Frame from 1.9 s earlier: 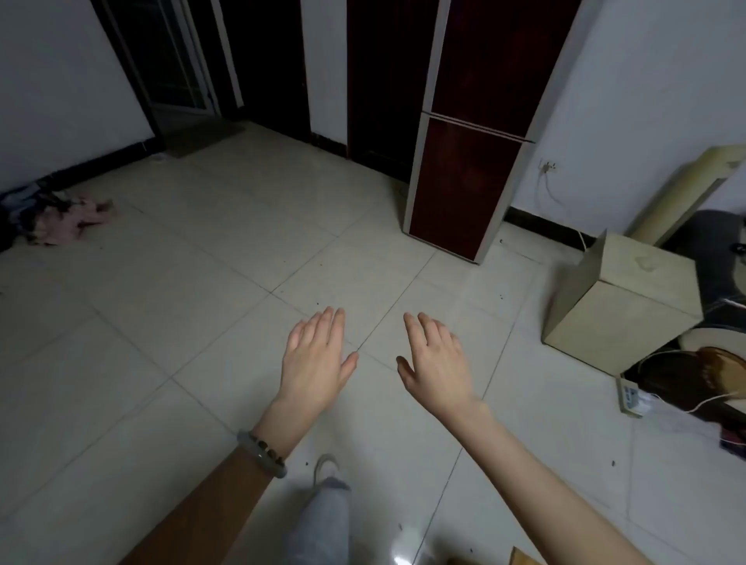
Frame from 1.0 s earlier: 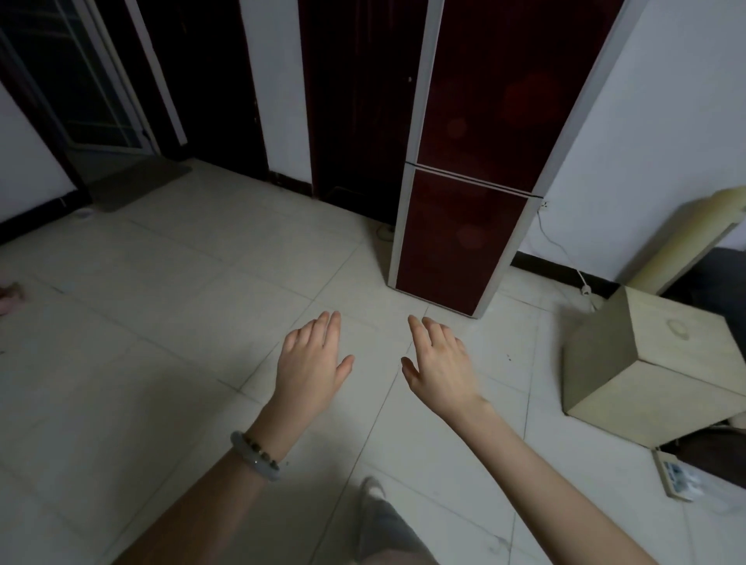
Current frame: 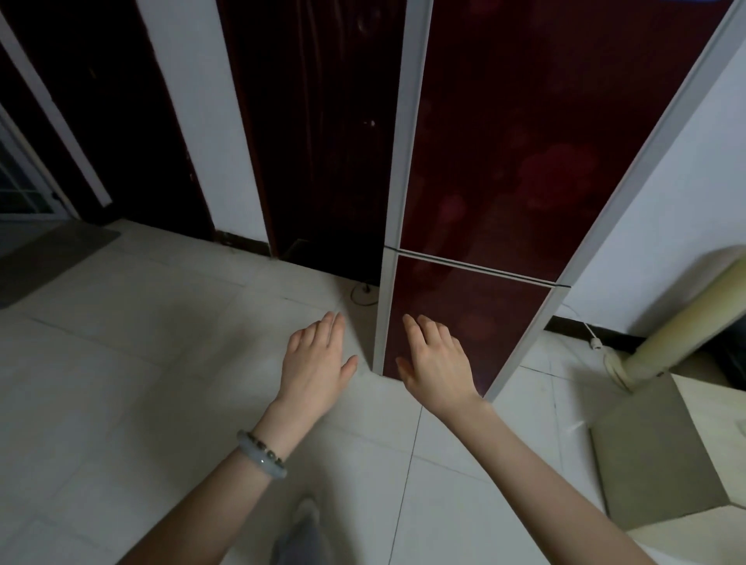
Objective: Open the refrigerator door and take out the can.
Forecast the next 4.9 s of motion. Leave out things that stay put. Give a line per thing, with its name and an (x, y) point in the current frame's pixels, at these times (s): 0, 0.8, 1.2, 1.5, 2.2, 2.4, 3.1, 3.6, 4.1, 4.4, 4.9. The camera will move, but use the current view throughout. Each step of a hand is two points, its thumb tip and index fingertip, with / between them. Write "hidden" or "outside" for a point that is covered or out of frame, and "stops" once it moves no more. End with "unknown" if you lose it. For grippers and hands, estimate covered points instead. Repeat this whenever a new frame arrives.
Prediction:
dark red upper refrigerator door: (542, 134) (542, 134) (542, 134) (542, 134) (555, 86) (553, 87) (537, 113) (560, 161) (693, 177) outside outside
left hand: (355, 355)/(336, 314) (359, 214)/(353, 188) (373, 204)/(368, 182) (391, 150)/(382, 129) (407, 126)/(405, 117) (404, 131)/(402, 122) (404, 169)/(405, 159) (451, 241)/(470, 209) (510, 301)/(546, 272) (553, 325)/(591, 294) (539, 374)/(584, 356)
right hand: (401, 359)/(409, 315) (381, 224)/(394, 200) (401, 205)/(410, 181) (419, 165)/(426, 128) (416, 148)/(428, 111) (416, 154)/(427, 118) (400, 185)/(444, 150) (450, 249)/(505, 213) (578, 321)/(635, 293) (684, 355)/outside outside

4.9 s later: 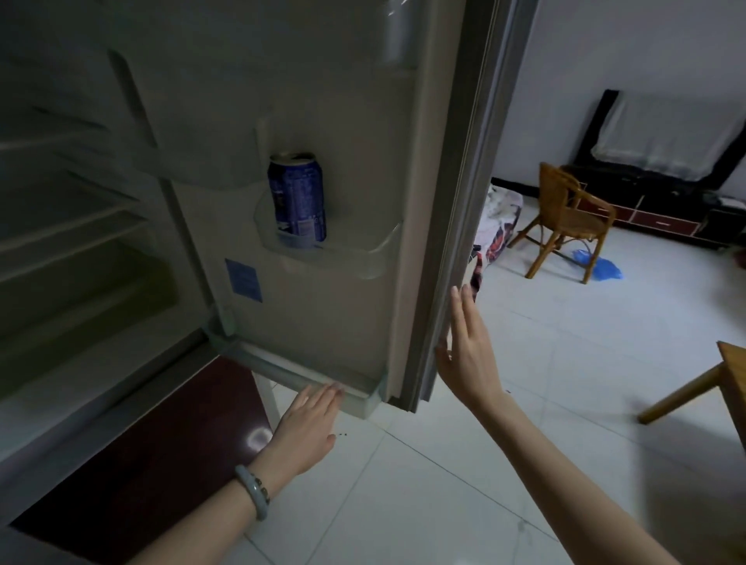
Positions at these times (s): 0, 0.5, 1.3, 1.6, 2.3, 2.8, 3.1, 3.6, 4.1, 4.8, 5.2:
dark red upper refrigerator door: (321, 175) (316, 171) (306, 148) (301, 147) (316, 133) stops
blue soda can: (297, 200) (297, 200) (297, 200) (297, 200) (297, 200) (369, 140) (364, 147) (372, 127) (383, 136) (375, 237) (404, 235)
left hand: (334, 443)/(339, 389) (360, 392)/(369, 348) (392, 322)/(390, 292) (392, 316)/(389, 285) (362, 252)/(354, 239) (370, 144)/(331, 117) (372, 151)/(339, 139) (381, 132)/(347, 119) (391, 146)/(357, 118) (384, 249)/(355, 220) (415, 246)/(383, 223)
right hand: (449, 340)/(455, 290) (425, 323)/(412, 281) (427, 257)/(412, 228) (422, 251)/(409, 222) (405, 221)/(393, 209) (382, 150)/(380, 123) (378, 168)/(368, 157) (375, 143)/(369, 140) (392, 163)/(379, 143) (401, 272)/(369, 270) (420, 273)/(391, 271)

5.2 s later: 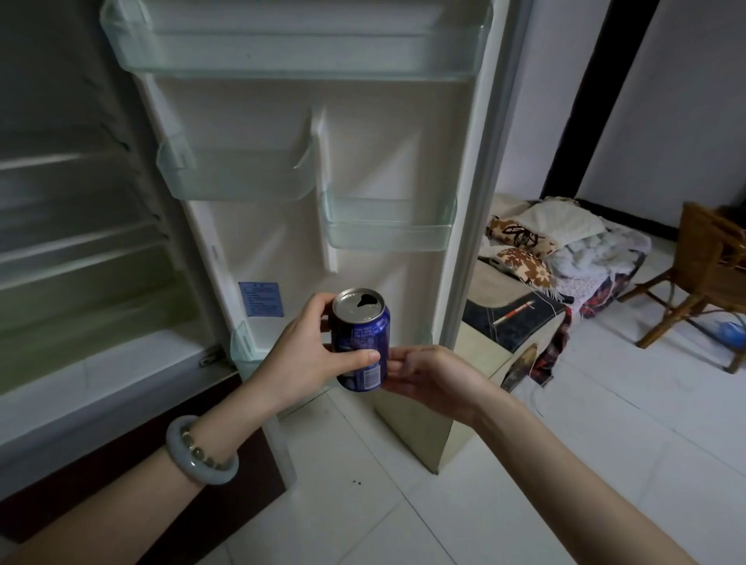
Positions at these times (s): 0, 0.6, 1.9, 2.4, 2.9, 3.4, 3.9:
dark red upper refrigerator door: (324, 157) (324, 157) (356, 175) (379, 203) (337, 264) (237, 308) (21, 313)
blue soda can: (359, 340) (438, 330) (418, 339) (410, 395) (372, 513) outside outside
left hand: (379, 356)/(353, 305) (506, 337)/(448, 301) (501, 340)/(442, 303) (515, 406)/(436, 359) (487, 533)/(406, 489) outside unknown
right hand: (401, 381)/(365, 366) (501, 332)/(479, 324) (487, 268)/(483, 239) (493, 304)/(496, 289) (450, 395)/(453, 392) (378, 513)/(292, 540) outside

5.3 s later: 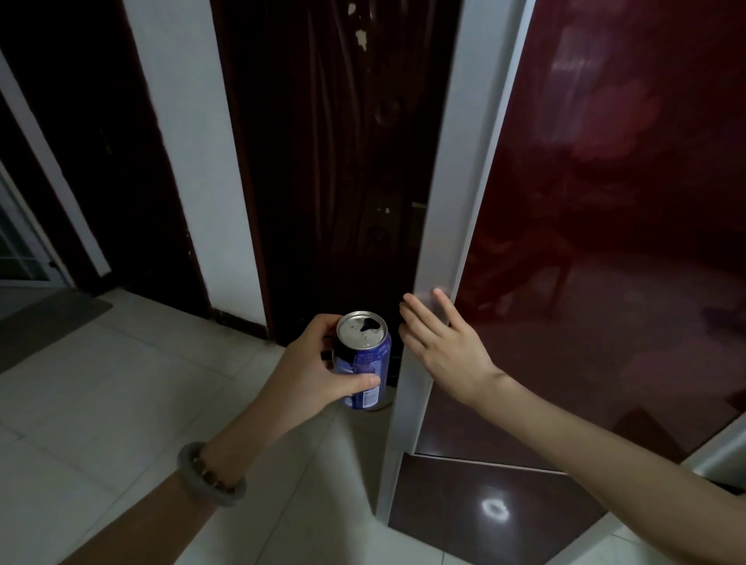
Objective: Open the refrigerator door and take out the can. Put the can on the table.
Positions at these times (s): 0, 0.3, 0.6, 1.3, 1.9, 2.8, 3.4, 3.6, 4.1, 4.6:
dark red upper refrigerator door: (589, 233) (576, 229) (579, 219) (579, 209) (583, 208) (583, 208) hidden hidden hidden hidden
blue soda can: (362, 360) (356, 335) (353, 317) (351, 302) (392, 323) outside hidden hidden hidden hidden
left hand: (378, 382)/(359, 327) (368, 357)/(352, 307) (362, 336)/(352, 288) (359, 320)/(355, 276) (397, 346)/(399, 297) outside unknown
right hand: (428, 347)/(405, 319) (425, 325)/(406, 301) (425, 318)/(411, 288) (418, 302)/(405, 271) (438, 337)/(410, 356) outside unknown

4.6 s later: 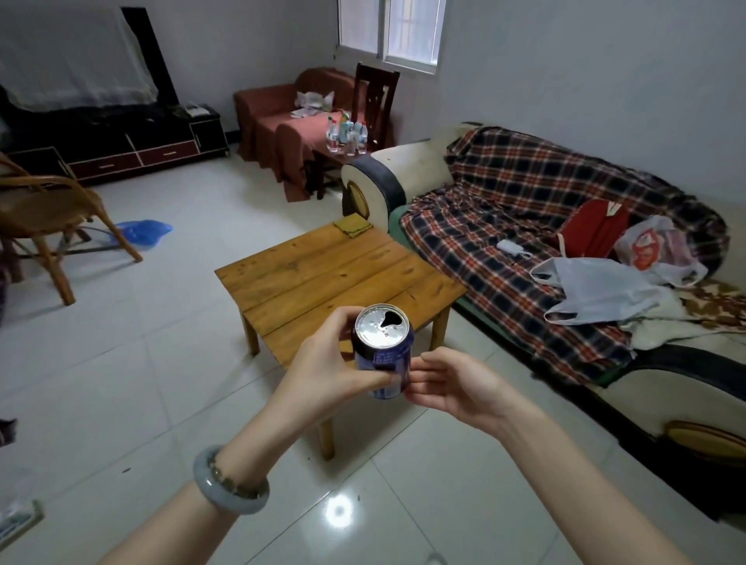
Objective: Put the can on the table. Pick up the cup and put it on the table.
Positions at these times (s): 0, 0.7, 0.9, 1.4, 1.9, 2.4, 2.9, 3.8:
blue soda can: (382, 350) (411, 212) (400, 203) (354, 194) (340, 235) (340, 273) (338, 276) hidden
left hand: (403, 380)/(381, 315) (426, 225)/(404, 195) (416, 214)/(392, 191) (369, 205)/(348, 187) (353, 241)/(331, 230) (351, 277)/(331, 268) (350, 280)/(326, 273) (320, 246)/(290, 239)
right hand: (417, 361)/(398, 371) (426, 228)/(417, 236) (414, 217)/(407, 224) (367, 207)/(362, 212) (348, 245)/(344, 249) (349, 277)/(345, 282) (347, 276)/(345, 281) (325, 220)/(305, 215)

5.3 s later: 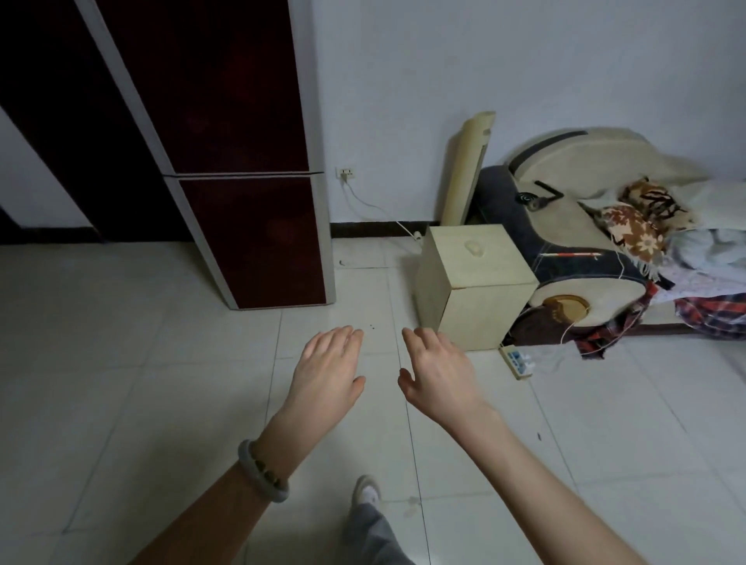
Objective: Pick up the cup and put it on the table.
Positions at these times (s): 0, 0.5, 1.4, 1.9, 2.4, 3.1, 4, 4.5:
clear plastic cup: (473, 247) (473, 247) (473, 247) (473, 247) (473, 247) (473, 247) (483, 229) (497, 186)
left hand: (366, 367)/(362, 323) (357, 246)/(356, 217) (381, 159)/(391, 140) (437, 153)/(450, 139) (462, 170)/(475, 161) (466, 231)/(477, 227) (481, 223)/(489, 222) (487, 179)/(506, 174)
right hand: (404, 367)/(404, 333) (386, 245)/(387, 225) (403, 160)/(414, 149) (455, 162)/(468, 152) (482, 187)/(497, 182) (475, 248)/(487, 250) (481, 234)/(490, 238) (488, 189)/(493, 190)

